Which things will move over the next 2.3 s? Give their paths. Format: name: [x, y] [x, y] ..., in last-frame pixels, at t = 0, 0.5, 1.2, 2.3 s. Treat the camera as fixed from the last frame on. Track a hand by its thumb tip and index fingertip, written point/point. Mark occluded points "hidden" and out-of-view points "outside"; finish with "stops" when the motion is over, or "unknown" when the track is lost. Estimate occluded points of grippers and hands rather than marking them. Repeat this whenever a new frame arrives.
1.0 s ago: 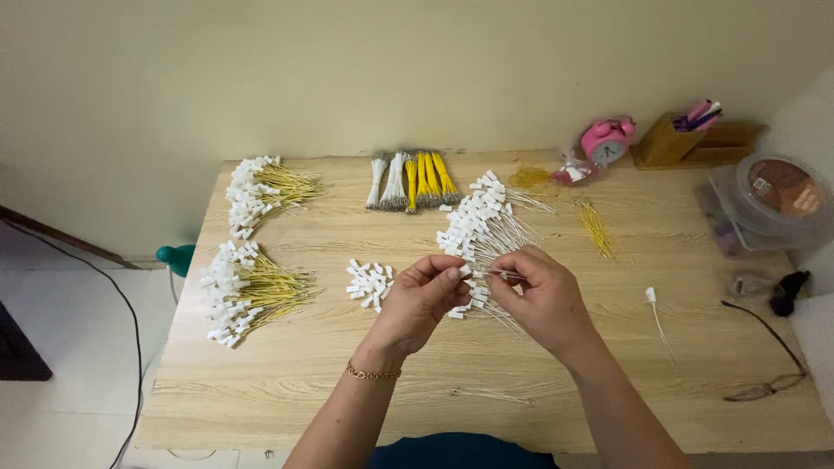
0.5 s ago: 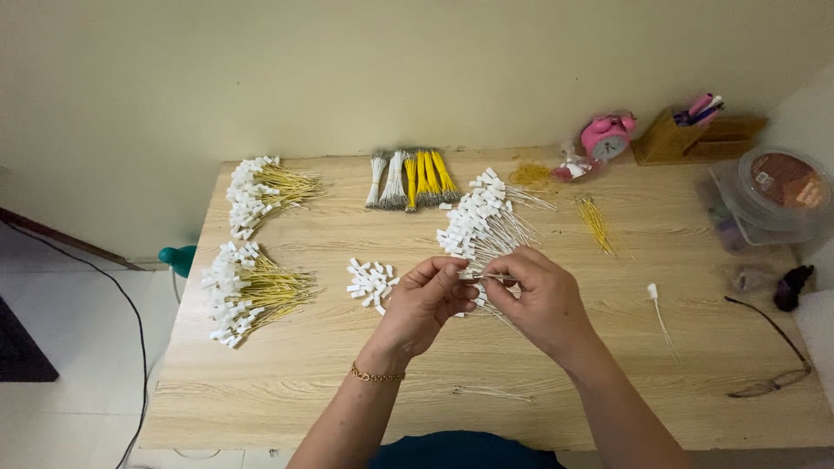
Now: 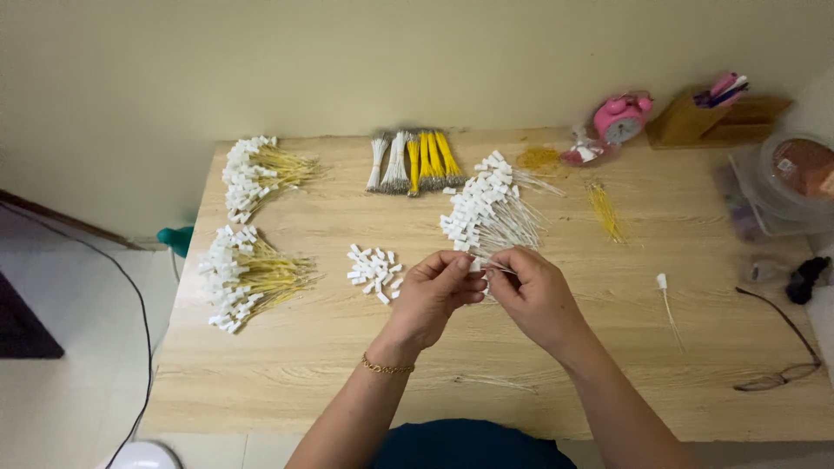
thin white wire: [496, 267] [484, 280] hidden hidden
white plastic connector: hidden hidden [462, 238] [476, 261]
left hand: [463, 260]/[468, 260] [414, 271]/[410, 257] [459, 245]/[460, 232] [468, 257]/[474, 253]
right hand: [491, 278]/[487, 274] [483, 288]/[481, 284] [490, 262]/[489, 254] [491, 271]/[489, 262]

